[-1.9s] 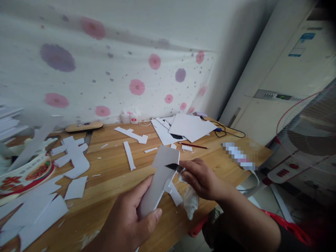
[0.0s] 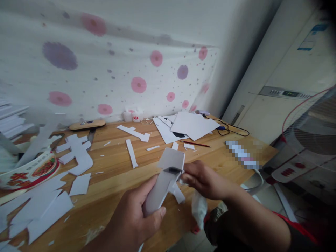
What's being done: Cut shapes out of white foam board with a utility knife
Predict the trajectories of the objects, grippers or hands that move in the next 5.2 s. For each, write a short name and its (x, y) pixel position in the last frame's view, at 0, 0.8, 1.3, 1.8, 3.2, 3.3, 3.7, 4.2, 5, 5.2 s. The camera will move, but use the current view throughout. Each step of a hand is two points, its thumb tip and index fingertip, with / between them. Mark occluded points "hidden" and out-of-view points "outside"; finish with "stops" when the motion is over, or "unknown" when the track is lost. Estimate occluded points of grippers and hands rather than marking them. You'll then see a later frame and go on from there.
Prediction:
white foam board cutout: (161, 186) (155, 183) (157, 187) (157, 186) (157, 186) (157, 186) (155, 187) (148, 190) (151, 191) (151, 192)
utility knife blade with tissue-wrapped handle: (182, 174) (179, 168) (177, 170) (177, 170) (178, 166) (178, 166) (177, 168) (164, 181) stops
left hand: (163, 208)/(170, 179) (159, 199)/(162, 171) (163, 206)/(168, 176) (163, 203)/(168, 174) (163, 204)/(167, 177) (163, 202)/(166, 176) (164, 198)/(165, 173) (160, 191)/(162, 173) (162, 200)/(164, 172) (162, 201)/(165, 172)
right hand: (178, 183)/(184, 191) (181, 170)/(175, 177) (177, 172)/(181, 182) (178, 173)/(184, 183) (177, 168)/(186, 177) (177, 168)/(187, 177) (177, 167)/(181, 181) (166, 188)/(158, 177) (167, 190)/(163, 177) (169, 188)/(165, 177)

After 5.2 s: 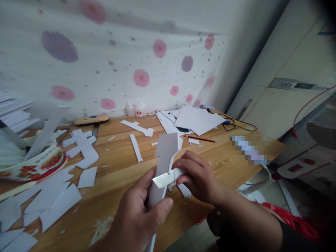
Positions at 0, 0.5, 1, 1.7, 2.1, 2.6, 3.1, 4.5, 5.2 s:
white foam board cutout: (159, 186) (160, 184) (160, 184) hidden hidden (163, 178) (155, 173) (156, 182) (151, 176)
utility knife blade with tissue-wrapped handle: (173, 175) (181, 165) (176, 170) (180, 164) (186, 158) (186, 156) (192, 151) (172, 169) (184, 157)
left hand: (170, 196)/(172, 166) (171, 197)/(171, 167) (171, 196)/(171, 174) unknown
right hand: (178, 183)/(172, 171) (184, 170)/(179, 162) (179, 179)/(173, 169) (185, 171)/(177, 159) (187, 165)/(182, 155) (190, 157)/(185, 152) (194, 146)/(188, 151) (175, 180)/(166, 171) (185, 156)/(180, 158)

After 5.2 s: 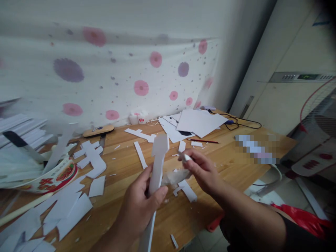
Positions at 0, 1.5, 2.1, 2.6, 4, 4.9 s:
white foam board cutout: (155, 182) (157, 170) (162, 174) (157, 172) (157, 179) (149, 179)
utility knife blade with tissue-wrapped handle: (185, 161) (179, 171) (182, 173) (185, 178) (186, 164) (173, 197)
left hand: (166, 184)/(161, 162) (163, 178)/(153, 180) (167, 191)/(160, 195) (159, 186)/(152, 178) (164, 192)/(155, 177) (156, 190)/(147, 156)
right hand: (185, 161)/(181, 163) (179, 176)/(176, 176) (184, 177)/(179, 175) (190, 187)/(182, 186) (176, 162)/(182, 172) (175, 209)/(173, 201)

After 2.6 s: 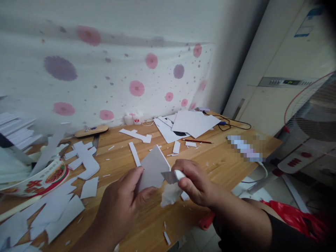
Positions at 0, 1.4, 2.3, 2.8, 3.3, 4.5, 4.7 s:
white foam board cutout: (151, 172) (150, 178) (143, 178) (143, 179) (144, 182) (146, 186) (146, 186)
utility knife blade with tissue-wrapped handle: (177, 176) (179, 163) (166, 194) (166, 193) (166, 194) (168, 191) (169, 190)
left hand: (153, 185)/(146, 177) (157, 191)/(149, 176) (150, 189)/(141, 156) (156, 200)/(143, 162) (156, 200)/(143, 164) (162, 203)/(146, 167) (162, 204)/(146, 167)
right hand: (180, 184)/(174, 184) (169, 161)/(175, 171) (167, 206)/(166, 199) (166, 206)/(166, 198) (166, 210)/(167, 202) (167, 205)/(166, 196) (168, 205)/(166, 196)

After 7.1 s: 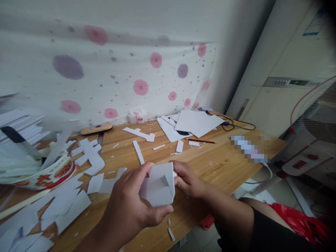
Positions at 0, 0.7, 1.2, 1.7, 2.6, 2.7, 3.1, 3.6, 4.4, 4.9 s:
white foam board cutout: (153, 185) (152, 185) (152, 188) (151, 190) (153, 194) (154, 194) (154, 194) (155, 194) (146, 182) (143, 146)
utility knife blade with tissue-wrapped handle: (174, 176) (174, 172) (180, 163) (176, 190) (175, 184) (175, 183) (174, 180) (174, 177) (178, 177) (181, 166)
left hand: (168, 205)/(153, 166) (168, 205)/(154, 166) (168, 211)/(156, 167) (172, 218)/(157, 167) (173, 226)/(158, 170) (173, 226)/(158, 170) (171, 223)/(158, 171) (172, 222)/(158, 170) (170, 208)/(164, 169) (147, 166)/(151, 168)
right hand: (174, 185)/(170, 182) (173, 178)/(170, 177) (179, 155)/(179, 167) (178, 199)/(177, 197) (175, 195)/(174, 191) (175, 194)/(174, 191) (174, 190)/(174, 187) (173, 187)/(172, 184) (166, 182)/(170, 182) (167, 167)/(176, 174)

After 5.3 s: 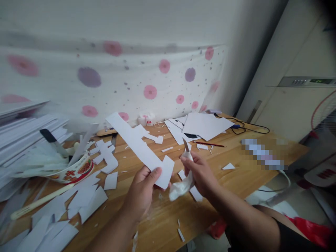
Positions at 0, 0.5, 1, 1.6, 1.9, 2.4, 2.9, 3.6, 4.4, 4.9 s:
white foam board cutout: (141, 149) (148, 147) (155, 149) (151, 145) (152, 142) (157, 143) (166, 149) (152, 152) (124, 161) hidden
utility knife blade with tissue-wrapped handle: (187, 157) (200, 155) (200, 158) (207, 161) stops
left hand: (164, 165)/(164, 167) (167, 168)/(167, 163) (172, 176)/(171, 168) (162, 164)/(161, 166) (163, 163)/(163, 158) (167, 165)/(167, 159) (172, 169)/(173, 175) (155, 161)/(157, 156) (126, 165)/(129, 160) unknown
right hand: (180, 157)/(182, 161) (199, 157)/(198, 156) (200, 159)/(200, 158) (223, 144)/(222, 138) (322, 175)/(312, 169) (262, 251)/(251, 245) (183, 174)/(179, 168) (165, 168)/(168, 178) (153, 192)/(156, 192) unknown

